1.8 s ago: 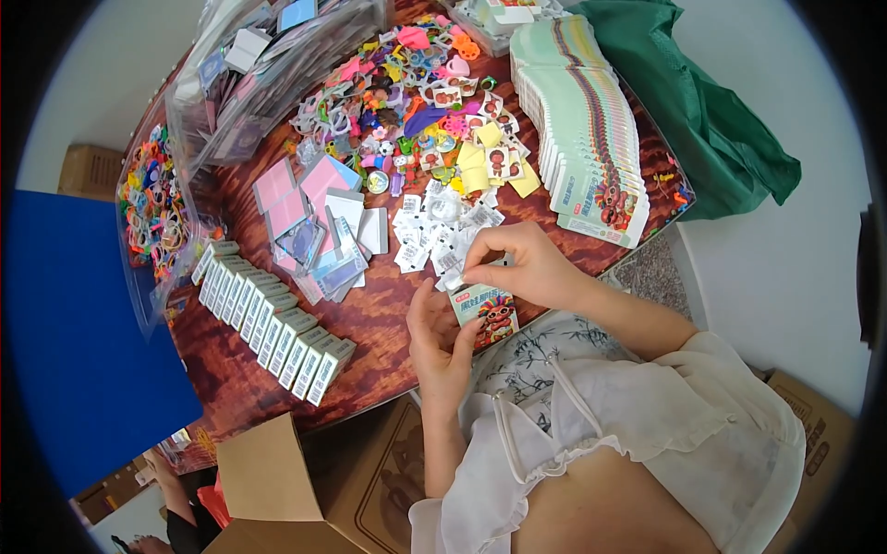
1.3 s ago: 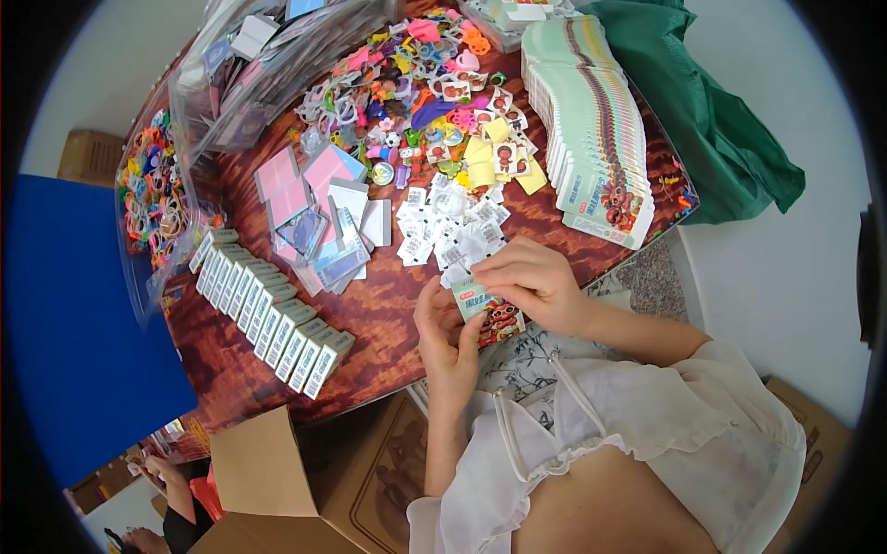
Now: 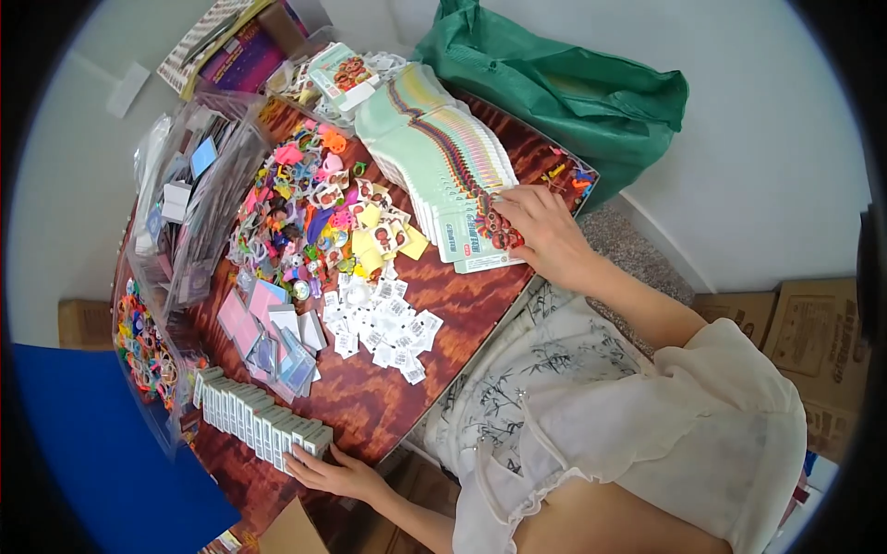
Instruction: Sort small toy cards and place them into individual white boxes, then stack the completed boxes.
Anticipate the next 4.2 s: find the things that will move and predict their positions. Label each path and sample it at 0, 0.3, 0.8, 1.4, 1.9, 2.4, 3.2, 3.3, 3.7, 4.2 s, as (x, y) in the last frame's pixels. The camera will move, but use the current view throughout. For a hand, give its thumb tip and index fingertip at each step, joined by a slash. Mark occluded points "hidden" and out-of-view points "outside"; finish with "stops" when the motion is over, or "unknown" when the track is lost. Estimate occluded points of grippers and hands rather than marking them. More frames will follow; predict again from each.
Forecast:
mint-green cartoon-printed box: (489, 234) (503, 235) (484, 236) (423, 383) (435, 388) (431, 373) (443, 392) (447, 392) (450, 392) (448, 399)
left hand: (327, 447)/(293, 449) (338, 436)/(296, 440) (340, 443)/(298, 454) (471, 417)/(454, 359) (473, 396)/(457, 373) (430, 391)/(431, 369) (437, 401)/(404, 380) (438, 401)/(399, 378) (441, 400)/(398, 377) (429, 401)/(399, 376)
right hand: (515, 251)/(497, 210) (526, 225)/(524, 197) (525, 210)/(530, 202) (440, 372)/(424, 349) (440, 384)/(436, 375) (437, 361)/(419, 340) (440, 367)/(428, 360) (438, 372)/(427, 364) stops

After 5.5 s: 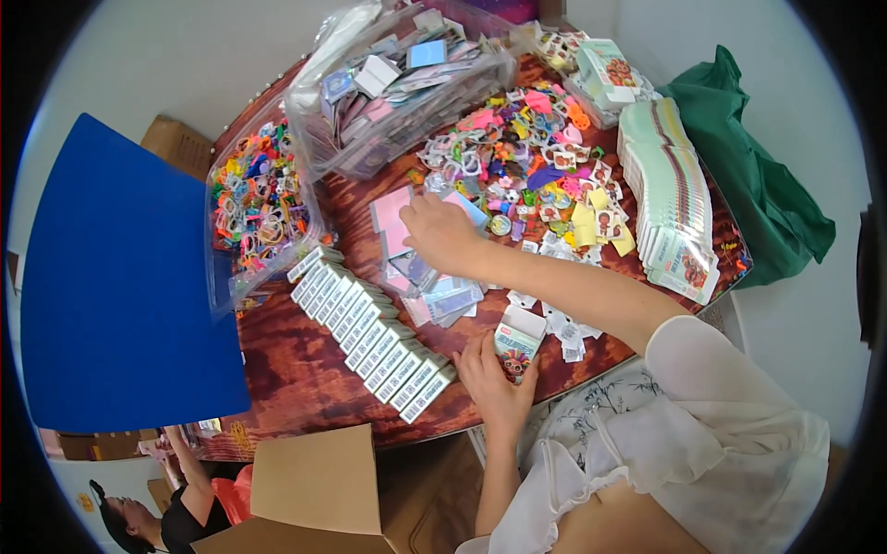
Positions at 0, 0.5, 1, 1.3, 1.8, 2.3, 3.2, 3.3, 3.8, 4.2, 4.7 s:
mint-green cartoon-printed box: (517, 346) (519, 339) (518, 330) (515, 326) (516, 320) (523, 319) (513, 337) (509, 335) (538, 349) (543, 355) (486, 346)
pink card in clear sleeve: hidden hidden (460, 216) (461, 226) (460, 197) (477, 215) (516, 227) (557, 235) (623, 314) hidden hidden
left hand: (534, 359)/(491, 334) (535, 356)/(493, 332) (535, 344)/(495, 324) (529, 340)/(488, 319) (532, 335)/(488, 314) (538, 335)/(495, 312) (531, 355)/(494, 334) (530, 354)/(490, 332) (553, 365)/(516, 325) (551, 371)/(526, 324) (503, 359)/(456, 332)
right hand: (406, 248)/(412, 222) (425, 238)/(421, 229) (476, 211)/(474, 201) (472, 215)/(475, 205) (478, 186)/(477, 171) (497, 196)/(502, 195) (539, 218)/(530, 211) (574, 230)/(562, 220) (604, 289)/(588, 276) (561, 324)/(551, 315) (563, 505)/(500, 495)

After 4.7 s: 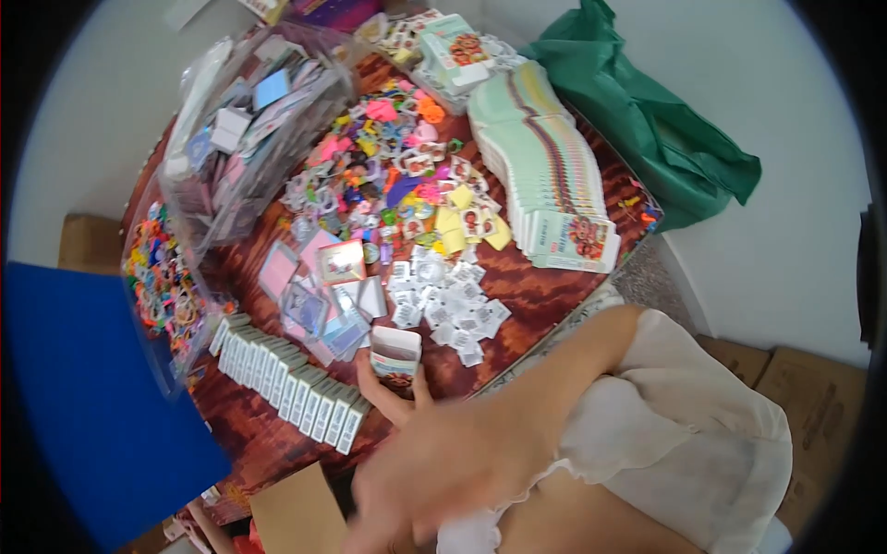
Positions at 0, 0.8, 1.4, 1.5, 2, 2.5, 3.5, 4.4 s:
mint-green cartoon-printed box: (395, 360) (405, 342) (413, 347) (414, 343) (410, 346) (418, 337) stops
small green toy: hidden (392, 210) (434, 227) hidden hidden hidden hidden hidden
small cartoon sticker: hidden hidden hidden hidden hidden hidden (472, 227) (475, 283)
left hand: (416, 368)/(362, 356) (425, 353)/(376, 340) (431, 357)/(384, 346) (434, 355)/(385, 343) (439, 351)/(386, 341) (437, 350)/(390, 334) (436, 345)/(388, 332) (438, 342)/(391, 329)
right hand: (427, 539)/(366, 536) (411, 248)/(403, 235) (437, 238)/(428, 231) (438, 274)/(430, 267) (446, 279)/(438, 267) (447, 270)/(448, 263) (477, 226)/(476, 216) (479, 284)/(475, 277)

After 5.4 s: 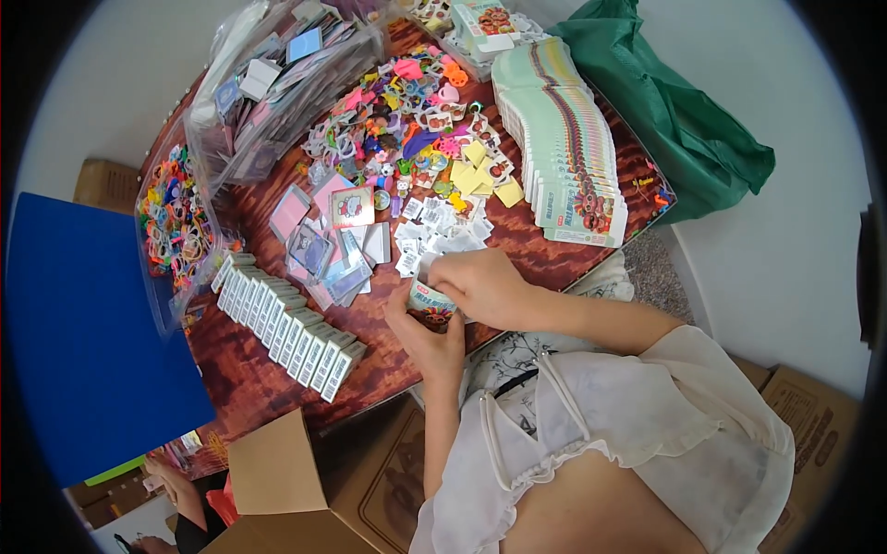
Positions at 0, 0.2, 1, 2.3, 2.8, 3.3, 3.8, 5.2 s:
mint-green cartoon-printed box: (432, 302) (419, 307) (468, 307) (391, 353) (358, 372) (356, 381) stops
mint-green cartoon-printed box: (583, 213) (583, 213) (583, 213) (583, 213) (572, 210) (565, 254) (483, 293) (487, 315)
left hand: (451, 311)/(408, 286) (448, 307)/(395, 293) (459, 321)/(427, 284) (385, 377)/(368, 352) (369, 369)/(345, 364) (511, 306)/(493, 265) (506, 326)/(495, 292) (471, 327)/(438, 293)
right hand: (438, 287)/(438, 281) (443, 293)/(433, 284) (473, 274)/(458, 269) (474, 286)/(465, 282) (583, 237)/(582, 203) (580, 258)/(578, 246) (490, 283)/(489, 277) (472, 295)/(470, 286)

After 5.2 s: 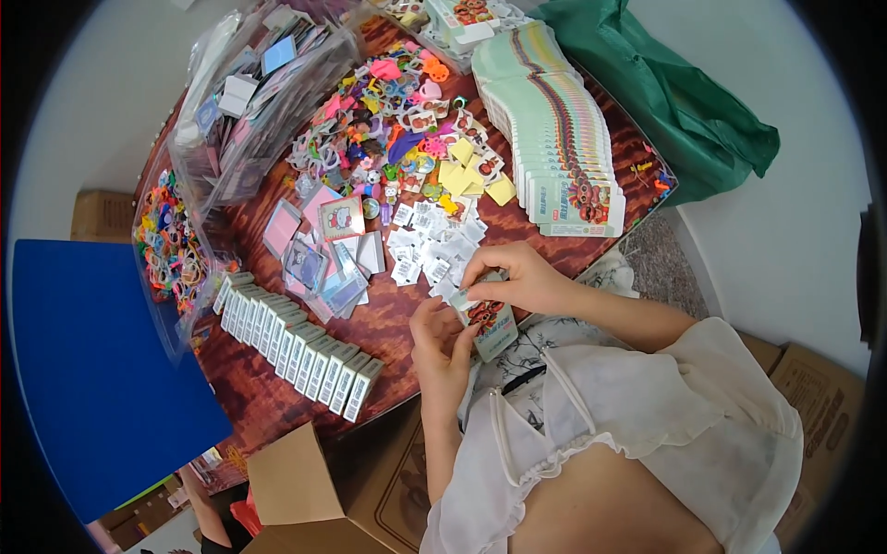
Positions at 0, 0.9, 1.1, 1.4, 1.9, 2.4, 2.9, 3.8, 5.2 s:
mint-green cartoon-printed box: (486, 320) (479, 322) (475, 327) (419, 295) (410, 303) (409, 301) (414, 311) (421, 289) (413, 296)
red-bordered picture card in clear sleeve: (341, 217) (341, 217) (341, 217) (341, 217) (326, 212) (337, 221) (437, 268) hidden hidden
left hand: (473, 329)/(437, 297) (466, 325)/(428, 290) (461, 329)/(441, 293) (450, 328)/(399, 288) (437, 311)/(387, 297) (435, 307)/(386, 295) (440, 315)/(392, 295) (442, 300)/(395, 280) (443, 299)/(389, 281)
right hand: (471, 299)/(469, 289) (481, 296)/(474, 287) (481, 303)/(471, 292) (445, 263)/(439, 261) (355, 223)/(344, 204) (357, 218)/(337, 200) (449, 261)/(451, 251) (398, 192)/(397, 184) (423, 272)/(391, 261)

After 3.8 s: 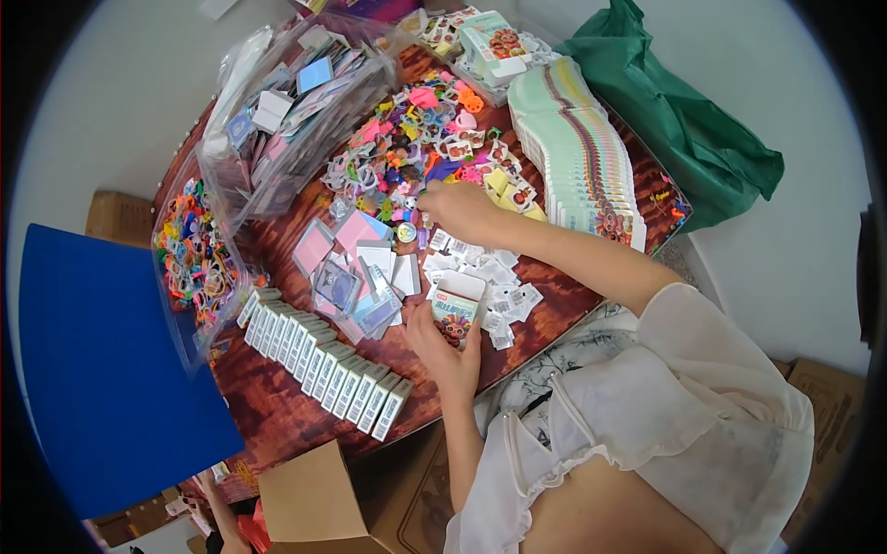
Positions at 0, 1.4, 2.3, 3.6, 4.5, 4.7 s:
right hand: (429, 218)/(429, 211) (454, 296)/(424, 285) (458, 254)/(456, 245) (492, 236)/(491, 224) (502, 229)/(508, 228) (497, 238)/(501, 239)

